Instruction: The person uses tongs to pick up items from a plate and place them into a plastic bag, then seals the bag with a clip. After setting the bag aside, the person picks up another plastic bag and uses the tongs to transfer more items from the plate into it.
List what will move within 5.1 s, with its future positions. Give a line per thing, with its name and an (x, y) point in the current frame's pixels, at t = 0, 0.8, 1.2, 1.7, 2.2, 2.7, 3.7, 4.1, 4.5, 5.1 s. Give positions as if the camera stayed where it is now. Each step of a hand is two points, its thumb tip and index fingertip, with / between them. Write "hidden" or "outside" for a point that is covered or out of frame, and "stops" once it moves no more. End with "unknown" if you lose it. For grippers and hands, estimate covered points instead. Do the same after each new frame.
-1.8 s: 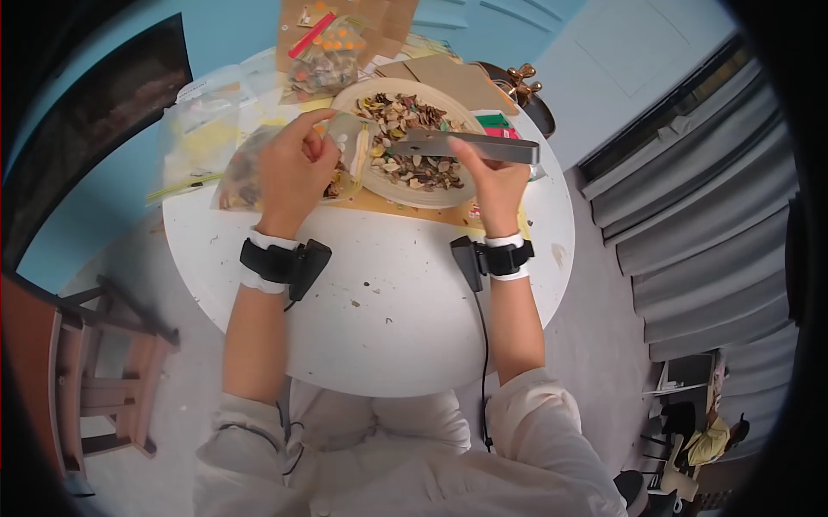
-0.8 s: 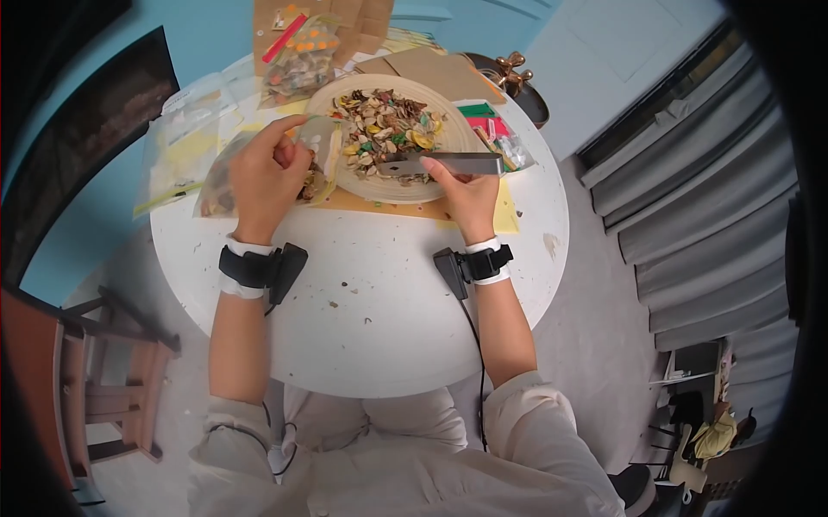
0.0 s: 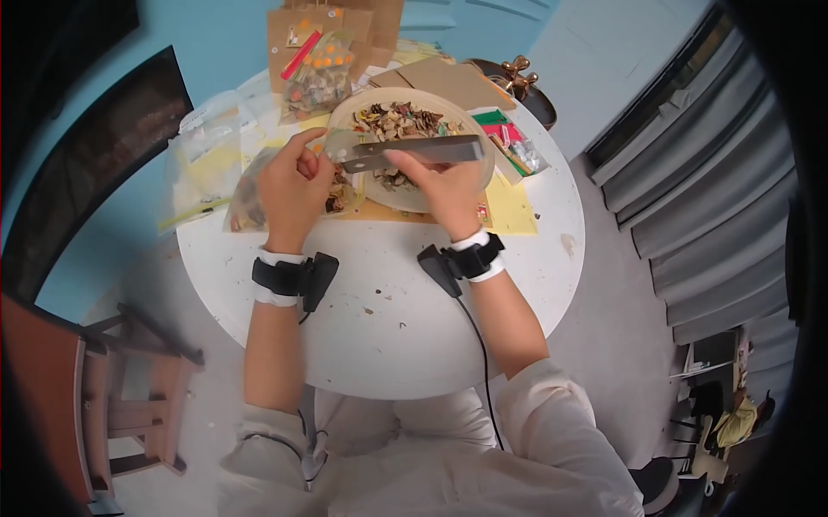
metal tongs: (414, 153) (492, 166) (485, 165) (486, 167) (479, 168) (414, 90) (410, 80) (368, 93) (458, 112) (458, 113)
clear plastic bag with orange dots: (292, 182) (299, 163) (297, 126) (350, 163) (360, 173) stops
left hand: (325, 157)/(324, 130) (264, 114)/(267, 102) (271, 63)/(272, 50) (360, 129)/(361, 104) (456, 201)/(465, 164) (438, 117)/(419, 99) (425, 115)/(402, 100) (393, 129)/(361, 113) (464, 147)/(452, 133) (467, 138)/(452, 124)
right hand: (390, 155)/(402, 145) (482, 162)/(486, 156) (475, 164)/(479, 163) (466, 172)/(480, 164) (458, 182)/(476, 172) (526, 159)/(519, 157) (502, 162)/(492, 166) stops

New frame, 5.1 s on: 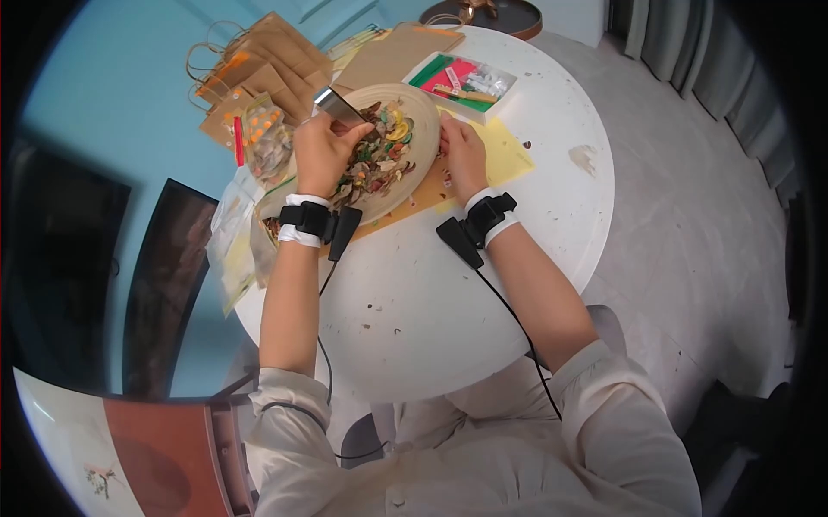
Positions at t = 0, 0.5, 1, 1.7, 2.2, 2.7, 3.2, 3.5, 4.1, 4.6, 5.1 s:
metal tongs: (344, 114) (247, 213) (299, 137) (344, 103) (250, 208) (289, 138) (340, 120) (335, 122) (250, 168) (249, 169) (316, 131)
left hand: (369, 128)/(349, 125) (272, 223)/(255, 217) (337, 156)/(313, 149) (376, 115)/(357, 113) (267, 225)/(251, 218) (325, 150)/(301, 148) (363, 135)/(342, 133) (360, 134)/(340, 135) (282, 178)/(262, 181) (284, 175)/(261, 173) (344, 141)/(324, 145)

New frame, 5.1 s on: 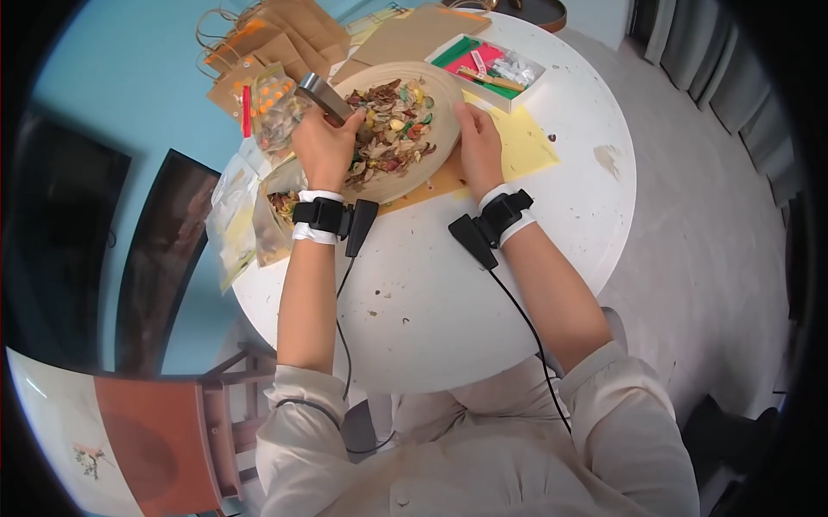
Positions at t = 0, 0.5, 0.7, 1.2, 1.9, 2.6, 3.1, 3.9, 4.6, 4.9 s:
metal tongs: (331, 103) (311, 102) (264, 130) (261, 152) (352, 110) (259, 169) (288, 154) (337, 108) (246, 191) (289, 149)
left hand: (361, 116)/(339, 119) (343, 112)/(319, 123) (303, 142)/(278, 150) (303, 163)/(279, 158) (379, 126)/(357, 125) (293, 181)/(272, 179) (325, 176)/(303, 162) (367, 122)/(348, 119) (275, 203)/(255, 197) (328, 159)/(301, 154)
right hand: (456, 104)/(462, 107) (454, 105)/(464, 107) (456, 104)/(462, 108) (457, 105)/(461, 109) (474, 96)/(459, 103) (455, 101)/(457, 105) (444, 105)/(458, 103) (468, 100)/(462, 106) (460, 101)/(459, 105) (453, 102)/(459, 105)

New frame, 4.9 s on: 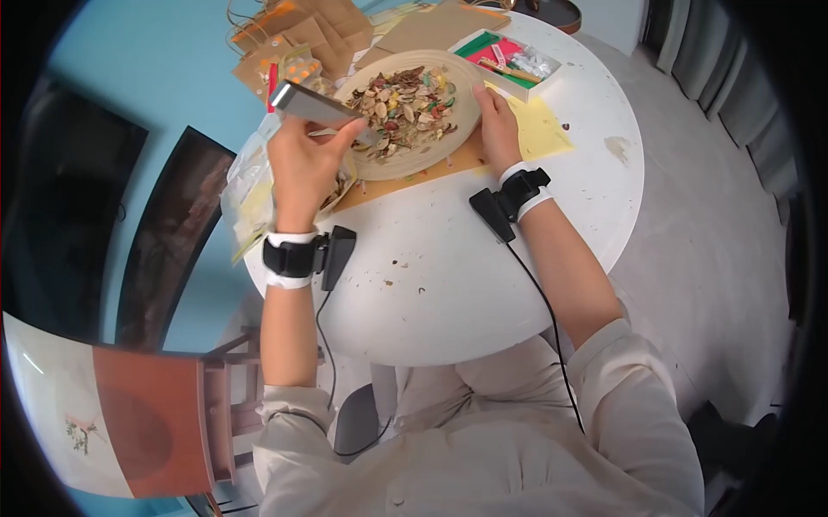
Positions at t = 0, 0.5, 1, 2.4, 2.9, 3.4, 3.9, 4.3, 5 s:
metal tongs: (323, 112) (367, 85) (348, 84) (386, 68) (351, 73) (262, 148) (390, 96) (390, 70) (278, 132)
left hand: (360, 124)/(334, 119) (394, 91)/(376, 96) (379, 89)/(360, 93) (412, 74)/(394, 73) (385, 79)/(368, 86) (295, 154)/(275, 151) (417, 118)/(402, 106) (415, 87)/(395, 85) (306, 148)/(288, 144)
right hand: (476, 85)/(480, 91) (494, 83)/(479, 91) (490, 86)/(479, 92) (502, 79)/(485, 90) (498, 80)/(480, 88) (476, 86)/(483, 91) (479, 88)/(480, 93) (493, 81)/(477, 89) (483, 87)/(475, 94)

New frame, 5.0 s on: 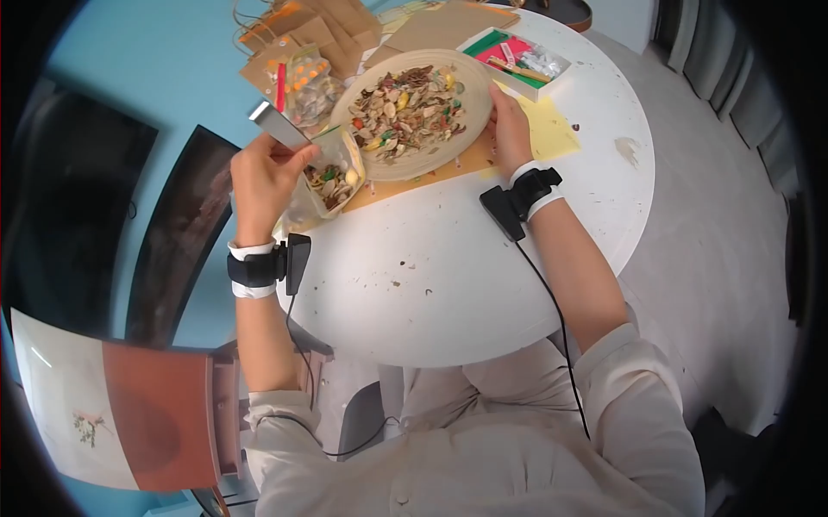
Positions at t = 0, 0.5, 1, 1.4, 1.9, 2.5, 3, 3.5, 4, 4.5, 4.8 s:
metal tongs: (285, 133) (370, 99) (393, 77) (386, 70) (296, 118) (374, 135) (369, 85) (335, 84) (265, 155) (396, 126) (426, 113)
left hand: (313, 149)/(295, 145) (405, 114)/(382, 108) (417, 87)/(396, 86) (408, 83)/(390, 86) (327, 127)/(307, 126) (400, 150)/(375, 139) (385, 103)/(364, 103) (365, 95)/(346, 96) (299, 160)/(279, 153) (419, 129)/(397, 125) (426, 148)/(420, 114)
right hand: (492, 87)/(485, 93) (489, 87)/(484, 93) (491, 86)/(485, 93) (491, 86)/(484, 92) (491, 88)/(483, 95) (475, 87)/(493, 88) (507, 78)/(493, 85) (502, 81)/(490, 89) (486, 87)/(492, 92) (470, 81)/(474, 66) (437, 104)/(431, 99)

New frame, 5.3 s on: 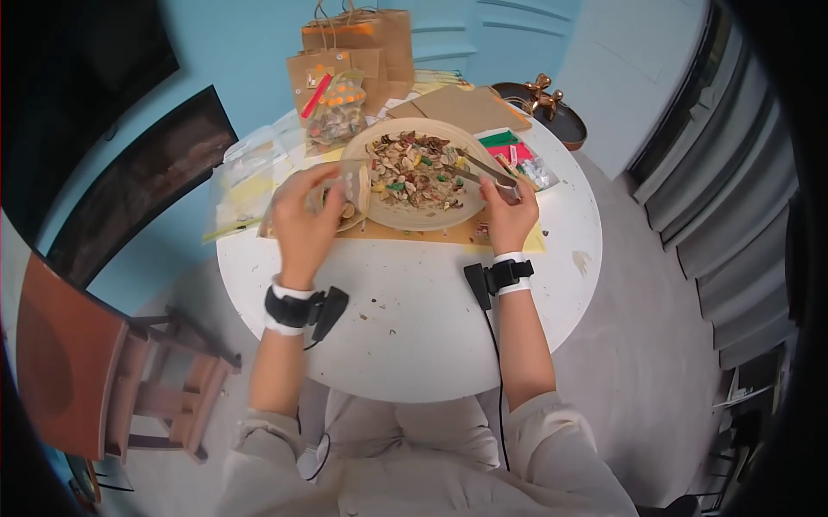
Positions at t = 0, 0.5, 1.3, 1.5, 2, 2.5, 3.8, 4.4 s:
clear plastic bag with orange dots: (320, 198) (318, 197) (355, 245) (372, 211) (388, 197) (397, 217) (393, 240) (394, 239)
left hand: (340, 189)/(334, 170) (331, 246)/(330, 202) (288, 175)/(283, 168) (292, 189)/(291, 176) (348, 193)/(350, 206) (360, 188)/(365, 188) (373, 202)/(371, 194) (379, 199)/(375, 192)
right hand: (484, 181)/(497, 175) (475, 202)/(497, 190) (386, 194)/(386, 176) (449, 180)/(430, 180) (473, 163)/(454, 168) (433, 174)/(477, 126) (392, 202)/(409, 189) (395, 197)/(402, 187)

